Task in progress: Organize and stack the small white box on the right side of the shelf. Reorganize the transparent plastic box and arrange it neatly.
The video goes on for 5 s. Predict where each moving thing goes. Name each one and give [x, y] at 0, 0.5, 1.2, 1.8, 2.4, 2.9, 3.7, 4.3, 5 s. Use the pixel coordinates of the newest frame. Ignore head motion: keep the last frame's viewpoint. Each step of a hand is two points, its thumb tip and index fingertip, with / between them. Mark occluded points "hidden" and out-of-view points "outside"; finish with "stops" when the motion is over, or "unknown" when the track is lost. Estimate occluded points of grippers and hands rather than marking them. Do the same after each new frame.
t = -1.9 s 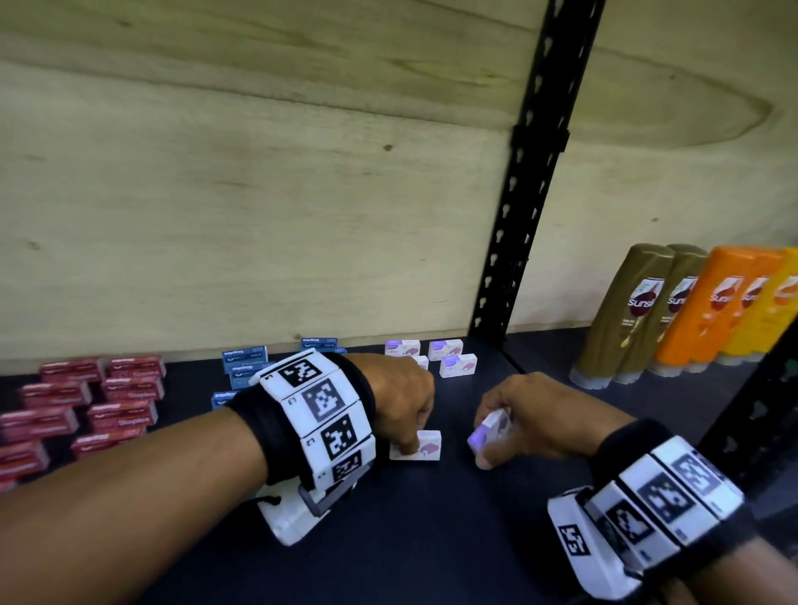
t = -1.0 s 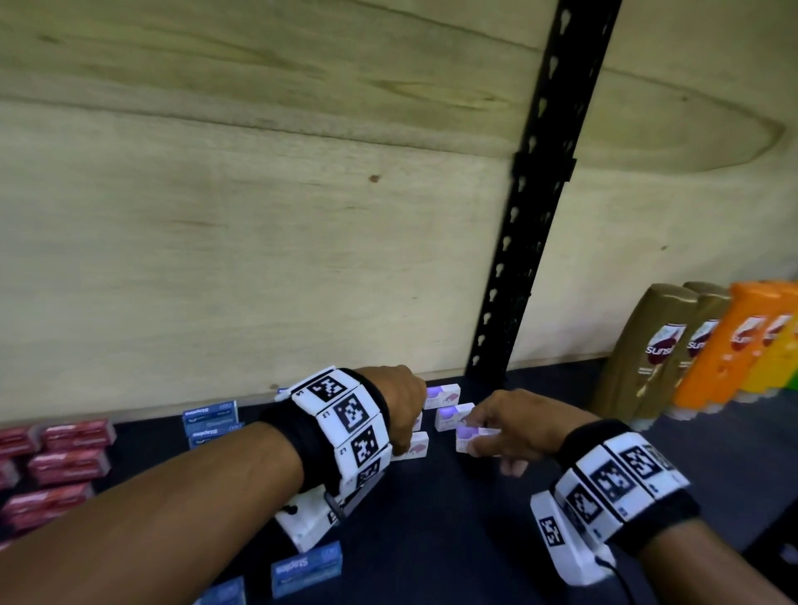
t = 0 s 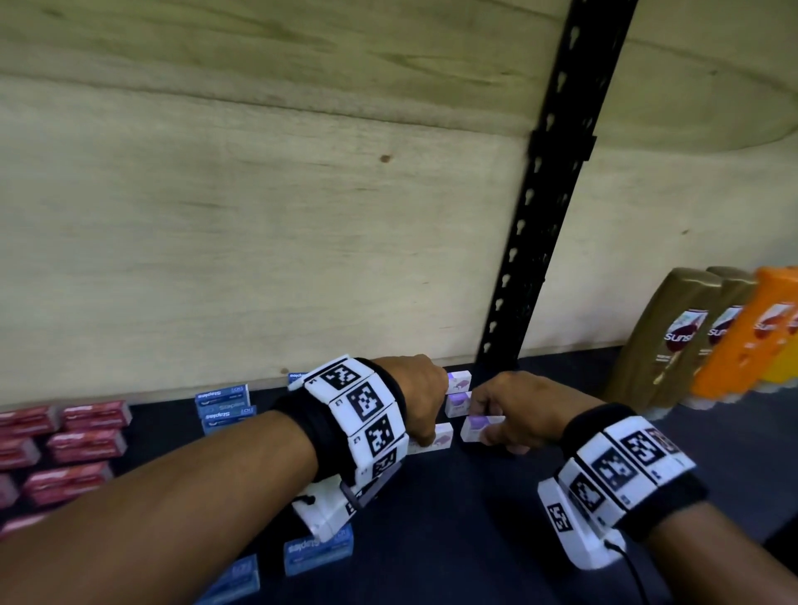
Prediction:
left hand: [431, 436]/[425, 415] [436, 440]/[425, 416] [200, 419]/[184, 406] unknown
right hand: [478, 436]/[474, 423] [481, 440]/[470, 420] [243, 441]/[264, 405] outside outside outside unknown

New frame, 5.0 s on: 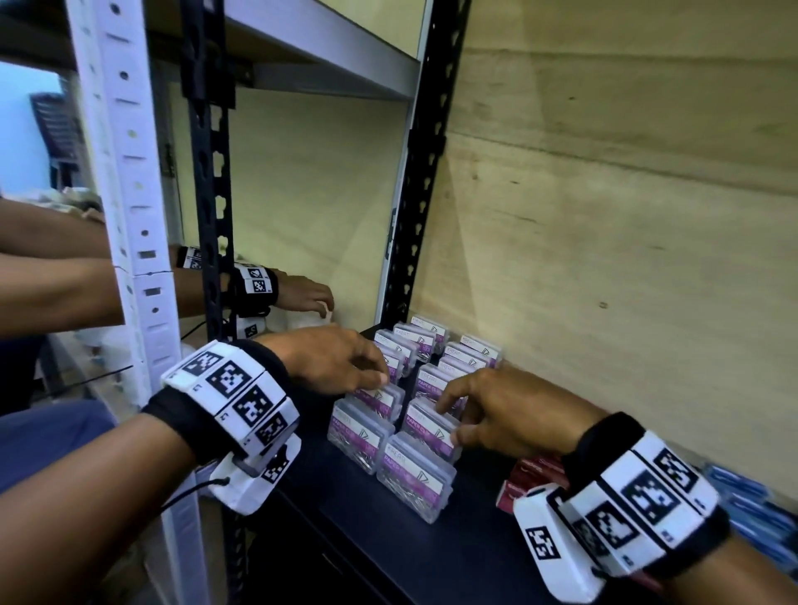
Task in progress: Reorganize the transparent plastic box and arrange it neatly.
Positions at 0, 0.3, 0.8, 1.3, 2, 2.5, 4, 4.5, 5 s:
clear plastic paper clip box: [379, 399] [382, 411] [380, 416] [372, 408] stops
clear plastic paper clip box: [431, 429] [432, 436] [433, 446] stops
clear plastic paper clip box: [389, 362] [389, 362] [389, 362] [380, 368] [381, 372] [387, 382] [383, 406] stops
clear plastic paper clip box: [436, 385] [436, 385] [436, 385] [439, 391] [444, 398] [444, 411] [441, 445] stops
clear plastic paper clip box: [414, 339] [414, 339] [414, 339] [414, 339] [414, 339] [414, 339] [395, 357] [394, 361] [401, 372]
clear plastic paper clip box: [466, 357] [466, 357] [466, 357] [466, 357] [466, 357] [466, 357] [458, 386] [459, 389] [459, 400]
left hand: [393, 381]/[393, 382] [397, 393]/[398, 395] [399, 401]/[396, 401] [396, 353]/[392, 353] [394, 346]/[397, 345] [404, 359]/[406, 359] [414, 335]/[408, 332] [411, 336]/[411, 338] [418, 349]/[419, 351]
right hand: [441, 438]/[426, 409] [445, 446]/[428, 417] [444, 459]/[423, 430] [449, 395]/[448, 379] [450, 394]/[445, 369] [453, 409]/[444, 386] [467, 381]/[471, 364] [473, 382]/[467, 363] [469, 397]/[463, 372]

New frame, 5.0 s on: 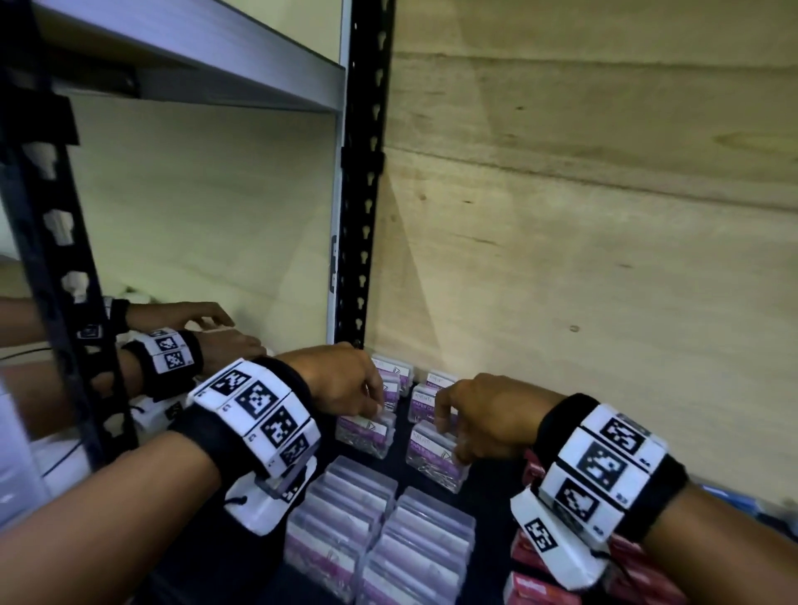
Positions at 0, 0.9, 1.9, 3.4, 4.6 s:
clear plastic paper clip box: [365, 432] [379, 462] stops
clear plastic paper clip box: [436, 455] [438, 489] [445, 489] stops
clear plastic paper clip box: [387, 392] [387, 392] [373, 391] [390, 443] [385, 444]
clear plastic paper clip box: [425, 403] [425, 403] [434, 411] [450, 470] [451, 471]
left hand: [384, 411]/[385, 409] [399, 459]/[394, 461] [355, 385]/[368, 368] [368, 435]/[399, 433] [382, 368]/[400, 349]
right hand: [451, 463]/[439, 429] [459, 518]/[437, 483] [449, 411]/[445, 395] [467, 487]/[442, 452] [466, 393]/[464, 371]

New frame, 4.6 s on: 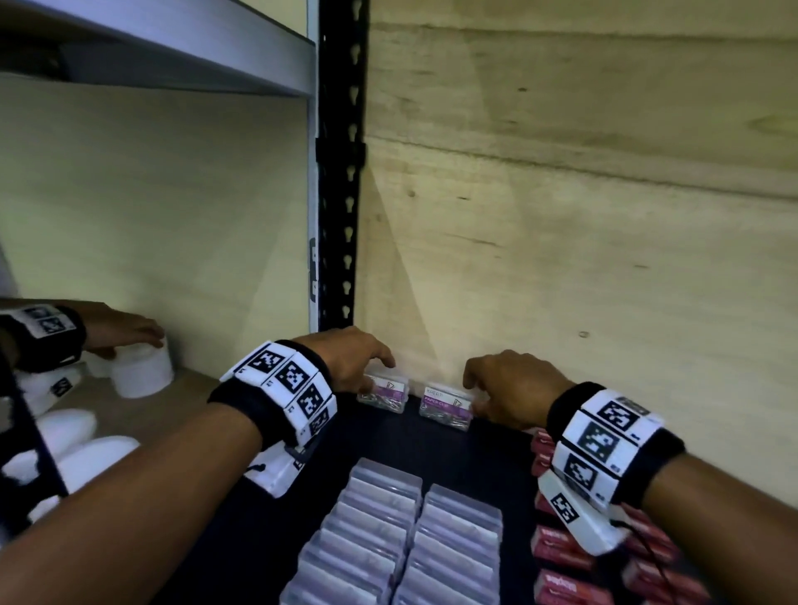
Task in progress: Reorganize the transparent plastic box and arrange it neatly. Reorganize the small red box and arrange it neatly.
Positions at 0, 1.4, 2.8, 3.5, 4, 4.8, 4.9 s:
clear plastic paper clip box: [384, 393] [400, 453] hidden hidden [435, 535] stops
clear plastic paper clip box: [446, 407] [462, 470] hidden hidden [506, 545] stops
small red staples box: [571, 591] [571, 591] [571, 591] outside outside outside outside
left hand: [375, 387]/[394, 362] [391, 433]/[417, 427] [580, 582]/[553, 542] outside outside outside outside
right hand: [469, 410]/[465, 382] [485, 487]/[469, 454] [636, 597]/[627, 566] outside outside outside outside

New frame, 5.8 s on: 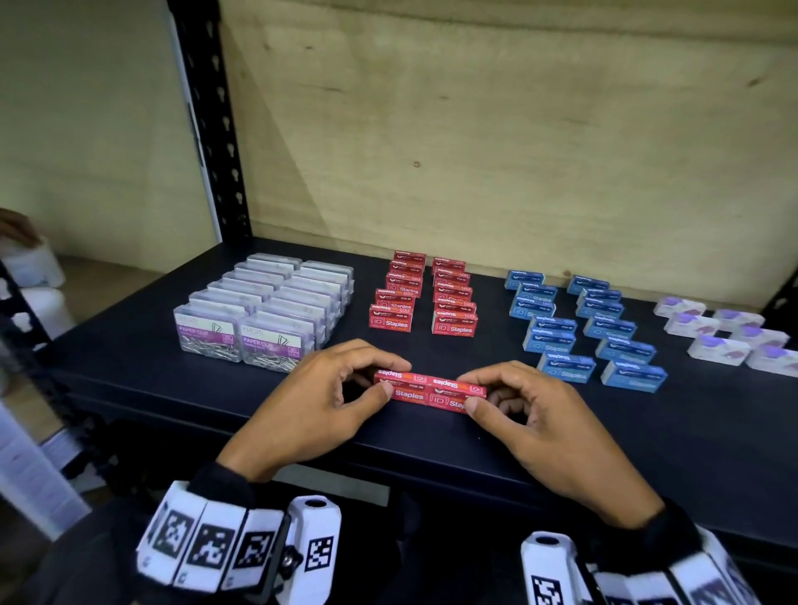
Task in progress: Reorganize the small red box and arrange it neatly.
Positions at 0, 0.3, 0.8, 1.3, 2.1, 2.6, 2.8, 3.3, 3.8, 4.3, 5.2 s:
small red staples box: [390, 319] [390, 319] [390, 319] [390, 319] [389, 330] [375, 367] [375, 371] [391, 370] [406, 372] [398, 372] [398, 372]
small red staples box: [454, 324] [454, 324] [454, 324] [454, 324] [455, 333] [481, 381] [482, 389] [468, 380] [449, 378] stops
left hand: [396, 389]/[413, 370] [393, 389]/[410, 370] [401, 338]/[408, 332] [397, 296]/[394, 287] [383, 320]/[388, 310] [365, 364]/[375, 359] [359, 374]/[376, 360] [395, 405]/[408, 369] [408, 397]/[419, 368] [392, 364]/[413, 327] [387, 275]/[386, 272]
right hand: [465, 406]/[457, 389] [464, 405]/[458, 388] [516, 416]/[499, 363] [471, 306]/[469, 295] [469, 326]/[470, 320] [483, 385]/[491, 382] [488, 397]/[487, 386] [462, 416]/[465, 387] [445, 410]/[442, 383] [461, 377]/[455, 346] [466, 309]/[465, 296]

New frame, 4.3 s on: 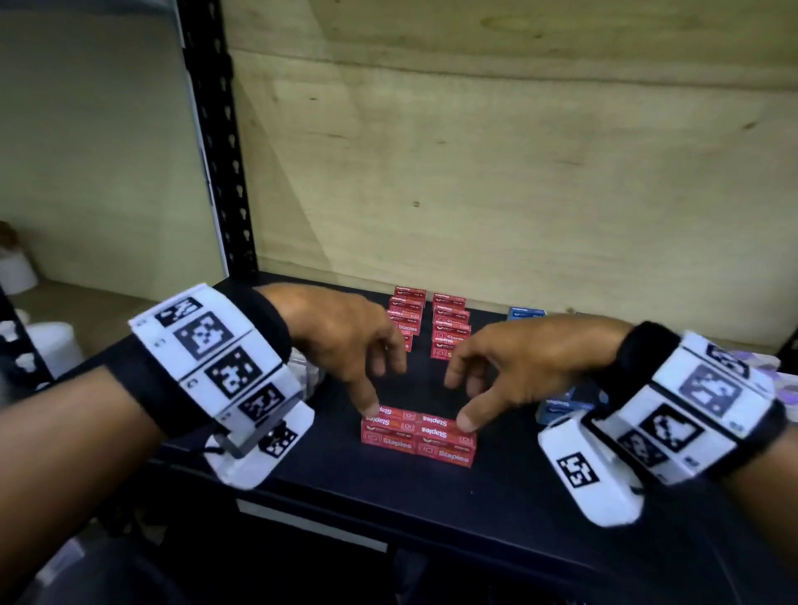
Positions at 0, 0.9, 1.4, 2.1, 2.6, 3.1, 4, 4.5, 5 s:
small red staples box: [403, 341] [403, 341] [400, 338] [373, 395] [373, 407] [393, 410] stops
small red staples box: [445, 348] [450, 349] [451, 353] [462, 409] [462, 423] [448, 419] stops
left hand: [382, 412]/[406, 371] [385, 314]/[384, 310] [380, 319]/[384, 320] [361, 388]/[365, 383] [366, 388]/[386, 398] [403, 397]/[406, 402] [396, 306]/[400, 298] [384, 307]/[386, 300] [394, 313]/[396, 305]
right hand: [452, 428]/[448, 391] [464, 350]/[463, 335] [471, 347]/[466, 339] [470, 409]/[472, 403] [460, 408]/[468, 418] [443, 406]/[451, 415] [468, 327]/[472, 318] [467, 326]/[469, 319] [472, 321]/[471, 319]

